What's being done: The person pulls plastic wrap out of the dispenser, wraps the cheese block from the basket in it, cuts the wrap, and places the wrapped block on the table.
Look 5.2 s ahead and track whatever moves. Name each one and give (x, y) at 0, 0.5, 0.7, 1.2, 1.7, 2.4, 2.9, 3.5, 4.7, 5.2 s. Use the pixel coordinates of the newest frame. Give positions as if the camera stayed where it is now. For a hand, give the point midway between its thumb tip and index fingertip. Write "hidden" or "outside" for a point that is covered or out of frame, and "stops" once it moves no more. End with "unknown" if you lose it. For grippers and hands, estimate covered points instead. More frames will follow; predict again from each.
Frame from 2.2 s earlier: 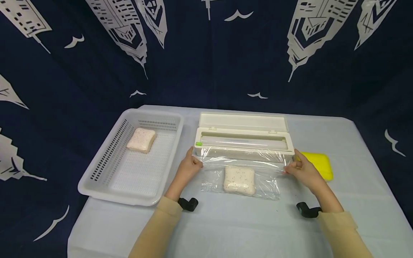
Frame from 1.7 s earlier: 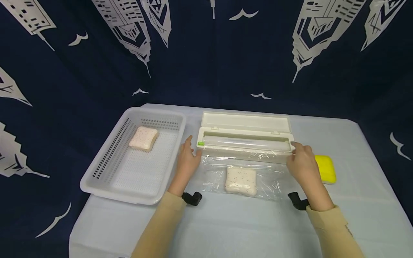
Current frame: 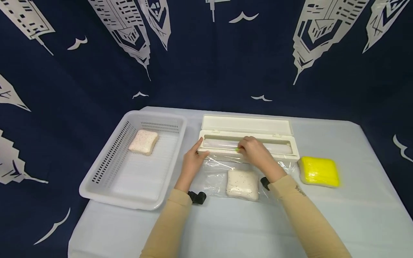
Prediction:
green slide cutter: (239, 150) (274, 153) (290, 155) (295, 154) stops
clear plastic wrap sheet: (244, 178) (244, 178) (244, 178) (244, 178) (246, 177) (245, 176) (245, 176) (246, 176) (246, 187) (245, 187)
left hand: (210, 144) (210, 144) (210, 144) (210, 145) (209, 153) (210, 152) (210, 151) (211, 148) (206, 189) (207, 192)
right hand: (243, 149) (280, 153) (294, 154) (306, 153) (293, 157) (294, 157) (302, 154) (297, 158) (295, 202) (289, 204)

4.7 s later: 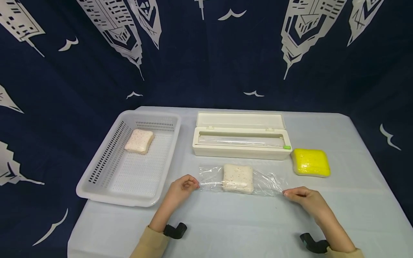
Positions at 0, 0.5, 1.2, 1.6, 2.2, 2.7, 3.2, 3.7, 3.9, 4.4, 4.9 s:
left hand: (202, 185) (203, 187) (196, 175) (205, 164) (204, 164) (218, 163) (227, 172) (229, 170) (227, 170) (228, 165) (225, 179)
right hand: (288, 194) (282, 195) (286, 173) (278, 171) (285, 169) (269, 166) (261, 173) (258, 174) (260, 173) (262, 169) (266, 184)

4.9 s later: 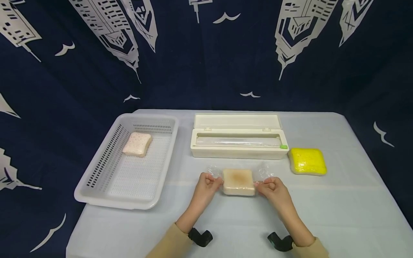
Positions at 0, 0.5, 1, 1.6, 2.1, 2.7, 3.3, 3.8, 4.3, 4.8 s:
left hand: (223, 179) (214, 175) (219, 173) (222, 179) (221, 181) (220, 177) (226, 174) (234, 176) (246, 193) (248, 187)

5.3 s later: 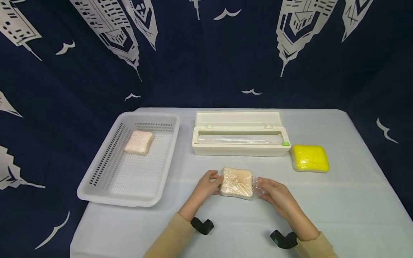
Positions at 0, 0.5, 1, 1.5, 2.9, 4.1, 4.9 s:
white speckled cheese block: (237, 183) (238, 183) (238, 183) (237, 183) (240, 177) (238, 185) (295, 184)
clear plastic wrap sheet: (239, 183) (239, 183) (238, 183) (236, 183) (239, 177) (238, 185) (295, 184)
left hand: (225, 174) (230, 178) (231, 179) (231, 178) (229, 172) (212, 172) (212, 173)
right hand: (262, 181) (262, 177) (243, 191) (241, 188) (258, 171) (250, 185) (311, 182)

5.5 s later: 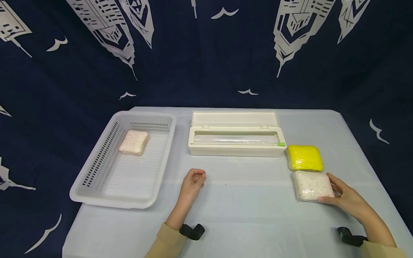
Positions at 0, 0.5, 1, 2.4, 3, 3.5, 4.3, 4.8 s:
clear plastic wrap sheet: hidden hidden hidden (237, 140) (238, 136) (238, 128) (241, 113) (244, 102)
left hand: (210, 174) (207, 171) (206, 153) (206, 136) (204, 126) (203, 113) (199, 88) (196, 72)
right hand: (328, 183) (326, 179) (294, 154) (277, 141) (279, 137) (287, 121) (300, 92) (315, 72)

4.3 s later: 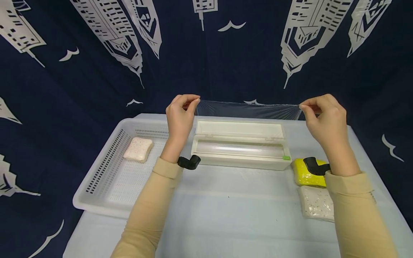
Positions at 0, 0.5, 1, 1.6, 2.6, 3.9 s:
clear plastic wrap sheet: (246, 124) (249, 114) (250, 120) (247, 165) (241, 200) (240, 198)
left hand: (204, 98) (201, 83) (197, 91) (187, 163) (196, 239) (199, 231)
right hand: (307, 105) (323, 85) (331, 100) (325, 181) (294, 251) (290, 244)

